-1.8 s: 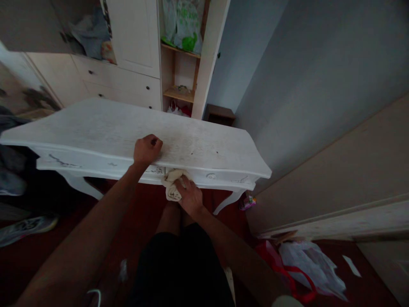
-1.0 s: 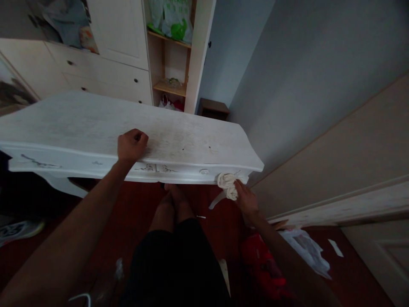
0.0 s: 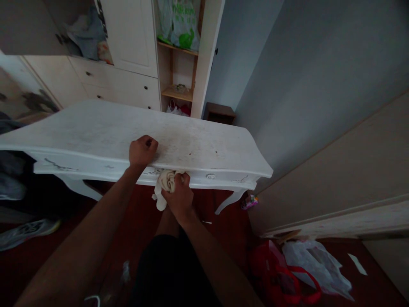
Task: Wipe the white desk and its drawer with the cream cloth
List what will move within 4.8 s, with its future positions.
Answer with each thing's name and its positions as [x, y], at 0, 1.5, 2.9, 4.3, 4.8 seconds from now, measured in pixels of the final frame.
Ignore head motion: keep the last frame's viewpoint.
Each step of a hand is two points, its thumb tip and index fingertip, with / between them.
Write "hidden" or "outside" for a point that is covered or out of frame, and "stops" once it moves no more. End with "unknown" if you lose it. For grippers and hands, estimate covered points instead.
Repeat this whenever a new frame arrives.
cream cloth: [165, 185] [262, 151] [225, 145] stops
left hand: [154, 142]/[155, 144] [156, 142]/[156, 145] [154, 142]/[155, 145] [154, 142]/[155, 144] [158, 170]/[161, 171]
right hand: [164, 190]/[174, 175] [265, 159]/[283, 142] [260, 143]/[260, 151] [257, 143]/[258, 152] [254, 144]/[255, 153]

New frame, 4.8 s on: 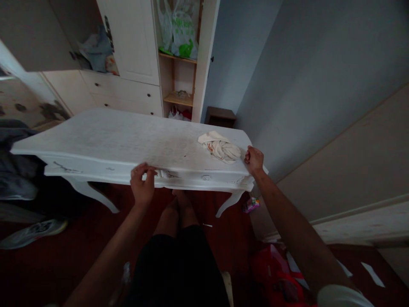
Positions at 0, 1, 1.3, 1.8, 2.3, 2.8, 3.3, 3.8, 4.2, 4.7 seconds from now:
cream cloth: [220, 147] [220, 147] [220, 147] [222, 148] [220, 151] [217, 152] [202, 167] [186, 193] [182, 189] [184, 194]
white desk drawer: [206, 180] [206, 180] [206, 180] [206, 180] [212, 193] [208, 213] stops
left hand: [152, 171]/[156, 172] [197, 153]/[198, 151] [199, 154]/[197, 149] [227, 158]/[222, 136] [215, 155]/[217, 142] [212, 157]/[213, 145] [200, 175]/[195, 163] [195, 207]/[183, 189] [197, 197]/[196, 179] [195, 186]/[188, 172]
right hand: [247, 145]/[249, 154] [230, 176]/[228, 185] [211, 177]/[202, 184] [208, 177]/[203, 182] [213, 206]/[202, 214] [213, 247]/[202, 257] stops

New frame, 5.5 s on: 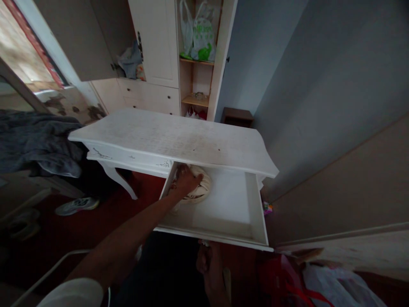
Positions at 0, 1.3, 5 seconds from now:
cream cloth: [194, 185] [219, 205] [189, 183]
white desk drawer: [214, 207] [202, 201] hidden
left hand: [200, 174]/[186, 165] [240, 220]/[250, 212] [201, 172]/[187, 164]
right hand: [209, 237]/[200, 245] [212, 233]/[204, 252] unknown

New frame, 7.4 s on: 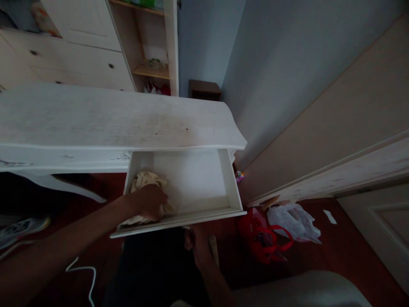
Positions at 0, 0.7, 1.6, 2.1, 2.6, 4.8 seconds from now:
cream cloth: [147, 194] [148, 168] [135, 219] [218, 203] [224, 173] [132, 122]
left hand: [157, 212]/[161, 207] [149, 176]/[156, 166] [128, 227]/[134, 209] [229, 222]/[226, 200] [238, 178]/[241, 174] [120, 124]/[123, 121]

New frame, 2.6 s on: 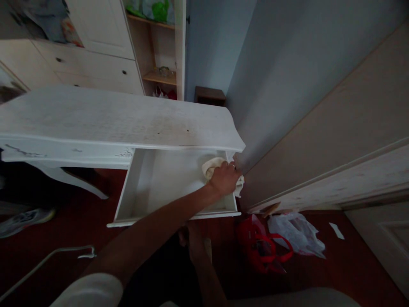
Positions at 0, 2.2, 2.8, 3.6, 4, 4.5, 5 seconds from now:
cream cloth: [220, 173] [137, 121] [145, 124] [153, 147] [157, 160] [207, 162] [197, 157]
white desk drawer: [176, 188] [178, 187] [181, 163] [180, 155] stops
left hand: [234, 179]/[237, 175] [126, 122]/[129, 120] [139, 129]/[137, 112] unknown
right hand: [187, 216]/[183, 236] [188, 214]/[178, 223] [187, 165]/[181, 171] [183, 158]/[186, 167] [222, 125]/[225, 132] [223, 127]/[224, 134] [227, 125]/[228, 133]

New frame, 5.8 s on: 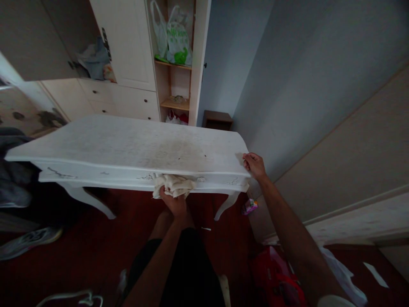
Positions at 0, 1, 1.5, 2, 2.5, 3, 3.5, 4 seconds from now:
cream cloth: [174, 185] [241, 188] [187, 133] [182, 147] [177, 153] [177, 153] [173, 155] [191, 149]
left hand: [180, 189]/[166, 185] [240, 181]/[236, 179] [189, 143]/[190, 134] [181, 158]/[183, 142] [139, 146]/[135, 152] [136, 144]/[131, 150] stops
right hand: [243, 154]/[244, 160] [249, 153]/[249, 158] [248, 153]/[248, 158] [247, 153]/[248, 158] [245, 153]/[246, 158] [236, 154]/[239, 158] [162, 167]/[168, 129] [197, 158]/[188, 138]

